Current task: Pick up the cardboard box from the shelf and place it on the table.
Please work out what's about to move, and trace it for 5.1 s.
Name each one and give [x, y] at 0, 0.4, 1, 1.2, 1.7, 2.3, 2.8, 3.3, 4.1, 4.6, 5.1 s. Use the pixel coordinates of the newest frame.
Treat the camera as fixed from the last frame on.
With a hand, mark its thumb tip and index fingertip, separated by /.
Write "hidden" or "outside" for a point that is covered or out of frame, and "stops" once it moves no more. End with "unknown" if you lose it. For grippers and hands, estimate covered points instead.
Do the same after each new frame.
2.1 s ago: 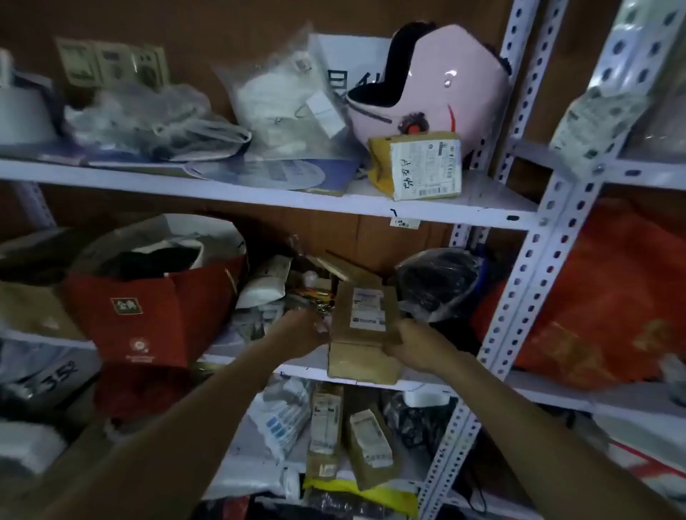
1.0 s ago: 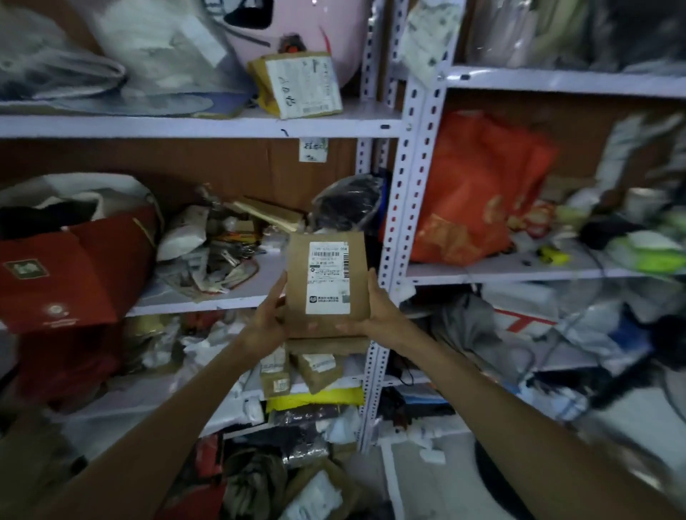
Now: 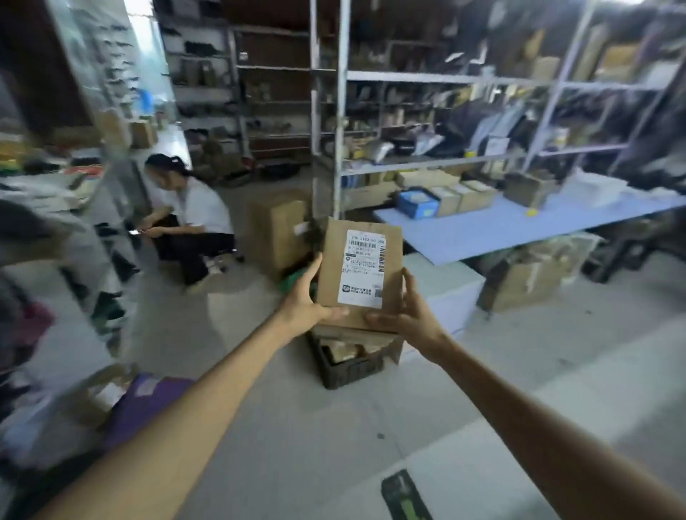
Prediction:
cardboard box with white shipping label: [360, 279] [571, 289] outside outside [683, 244] [657, 212] [623, 199] [581, 188] [531, 184] [512, 197] [510, 202]
left hand: [347, 316]/[322, 259] [551, 313]/[535, 256] [660, 307]/[650, 258] [685, 298]/[668, 252] [666, 258]/[646, 224] [654, 225]/[622, 201] [619, 208]/[592, 190] [578, 198]/[553, 185] [532, 193]/[511, 184] [517, 205]/[496, 199] [511, 210]/[495, 206]
right hand: [369, 327]/[388, 274] [568, 328]/[602, 298] [681, 323]/outside outside [682, 261]/outside [664, 227]/[671, 209] [632, 209]/[626, 193] [592, 196]/[584, 182] [540, 190]/[528, 181] [519, 202]/[510, 196] [518, 208]/[509, 201]

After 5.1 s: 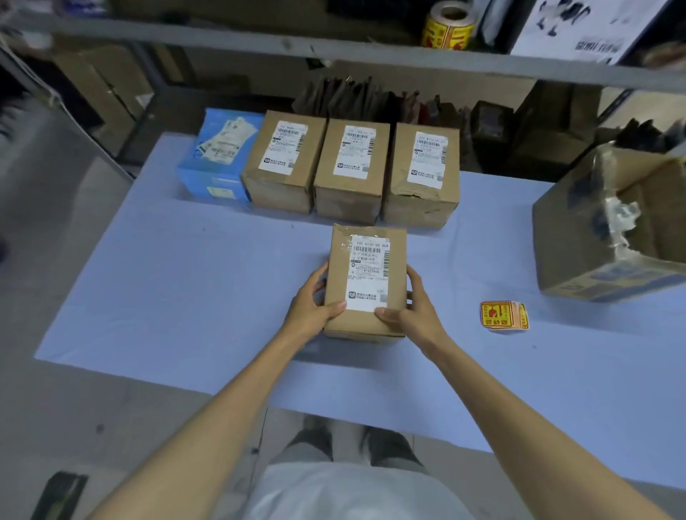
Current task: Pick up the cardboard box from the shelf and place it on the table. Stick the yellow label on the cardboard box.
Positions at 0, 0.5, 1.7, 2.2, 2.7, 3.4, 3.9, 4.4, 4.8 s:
yellow fragile sticker: [497, 314] [497, 314] [487, 316] [396, 253] [381, 262] [382, 257] [383, 261] [365, 269] [361, 269]
left hand: [345, 307]/[330, 264] [344, 302]/[331, 259] [347, 300]/[332, 260] [385, 254]/[387, 252] [364, 253]/[367, 251] stops
right hand: [378, 312]/[400, 266] [376, 307]/[402, 261] [512, 305]/[512, 301] [400, 258]/[410, 260] [391, 249]/[390, 249] [373, 254]/[384, 236] [379, 253]/[389, 238] [367, 253]/[364, 255] [376, 256]/[364, 255]

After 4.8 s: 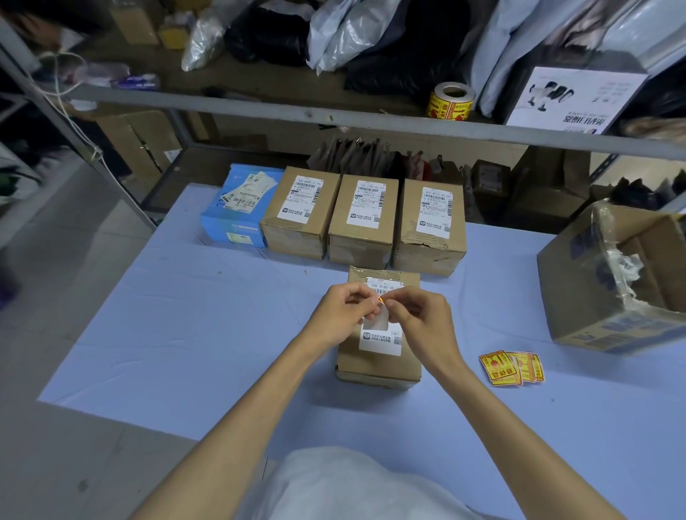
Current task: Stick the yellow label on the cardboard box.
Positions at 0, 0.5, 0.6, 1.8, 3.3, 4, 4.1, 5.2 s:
yellow fragile sticker: [376, 315] [379, 320] [380, 320] [376, 315] [379, 302] [385, 298] [387, 296] [390, 313]
white sticker backing paper: hidden hidden hidden [373, 303] [366, 311] [369, 313] [366, 317] hidden
left hand: [378, 297]/[381, 301] [379, 300]/[381, 307] [379, 302]/[381, 307] [379, 297]/[372, 291] [367, 293]/[375, 304] [364, 293]/[375, 301] [365, 300]/[369, 305] [378, 300]/[376, 304]
right hand: [391, 303]/[380, 301] [384, 304]/[380, 308] [386, 304]/[381, 310] [390, 310]/[378, 301] [388, 305]/[399, 277] [397, 292]/[398, 295] [400, 291]/[401, 293] [400, 308]/[403, 305]

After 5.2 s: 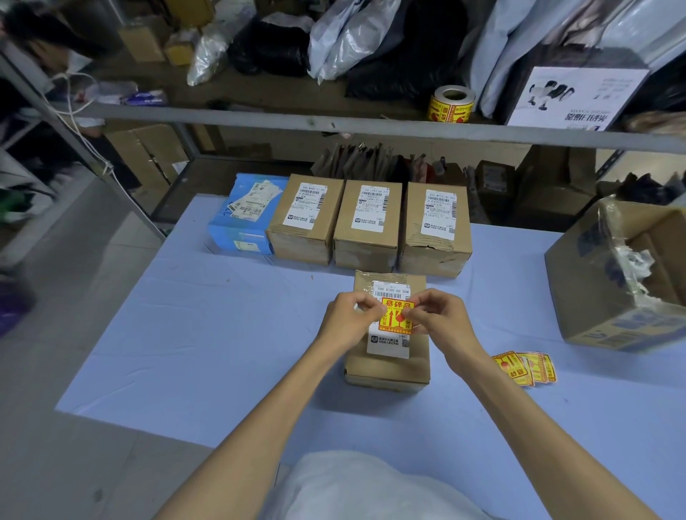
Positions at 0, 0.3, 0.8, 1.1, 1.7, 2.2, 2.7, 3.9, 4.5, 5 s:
yellow fragile sticker: [397, 316] [397, 317] [397, 333] [397, 346] stops
left hand: [385, 303]/[383, 307] [387, 306]/[386, 312] [383, 324]/[382, 326] [385, 339]/[379, 339] [393, 340]/[387, 340] [391, 333]/[384, 336] [386, 336]/[384, 344] [392, 327]/[358, 318] [389, 345]/[365, 324] [389, 348]/[364, 322]
right hand: [406, 311]/[409, 308] [404, 317]/[410, 298] [413, 334]/[418, 326] [418, 346]/[423, 339] [423, 346]/[433, 337] [419, 345]/[433, 336] [418, 345]/[427, 335] [404, 324]/[427, 330] [413, 334]/[422, 330] [404, 343]/[416, 327]

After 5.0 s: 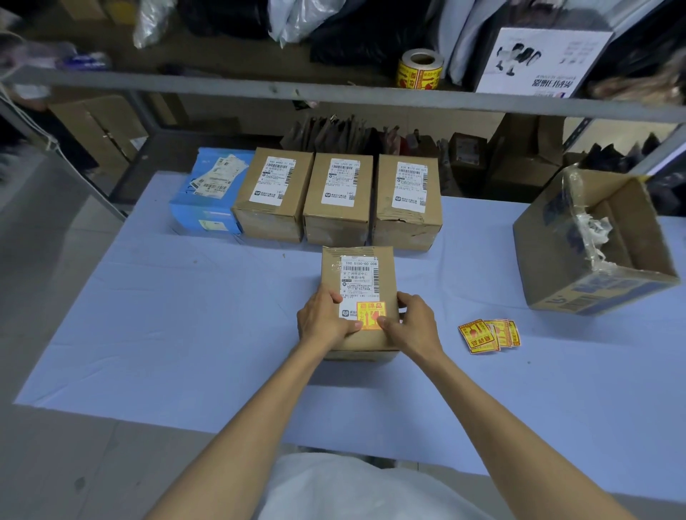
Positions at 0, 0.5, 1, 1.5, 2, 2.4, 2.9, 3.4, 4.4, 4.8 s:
white sticker backing paper: hidden hidden [351, 278] [362, 271] [375, 243] [408, 234] [486, 235] [603, 219] hidden hidden
left hand: [360, 322]/[335, 297] [353, 305]/[339, 296] [356, 269]/[342, 271] [360, 265]/[366, 266] [378, 242]/[376, 243] [407, 232]/[408, 228] [482, 236]/[487, 234] [602, 223]/[598, 221] [481, 240]/[478, 225] [355, 292]/[320, 278]
right hand: [375, 316]/[387, 300] [393, 312]/[384, 303] [360, 280]/[355, 262] [369, 268]/[374, 260] [380, 245]/[375, 244] [412, 237]/[409, 233] [492, 234]/[484, 239] [605, 221]/[606, 217] [532, 236]/[520, 230] [388, 301]/[402, 288]

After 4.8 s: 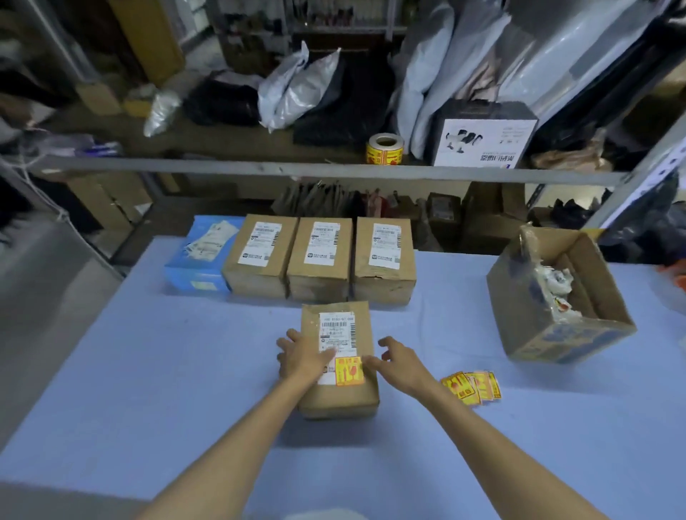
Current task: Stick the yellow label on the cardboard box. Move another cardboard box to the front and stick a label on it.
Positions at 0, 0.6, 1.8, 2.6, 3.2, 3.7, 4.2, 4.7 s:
cardboard box with white shipping label: [339, 359] [261, 337] [243, 336] stops
yellow fragile sticker: [349, 371] [268, 351] [246, 346] stops
cardboard box with creased edge: [384, 258] [384, 258] [384, 258] [384, 253] [390, 294] [373, 337] [374, 344] [375, 353]
left hand: [332, 349]/[300, 335] [241, 341]/[226, 328] [314, 314]/[316, 290] [377, 273]/[353, 251] [374, 319]/[358, 300] [352, 355]/[339, 330] [354, 363]/[338, 330] [352, 377]/[342, 341]
right hand: [363, 356]/[378, 342] [275, 357]/[290, 328] [332, 327]/[350, 305] [390, 267]/[412, 250] [397, 316]/[418, 302] [381, 359]/[401, 325] [385, 371]/[405, 333] [386, 383]/[406, 340]

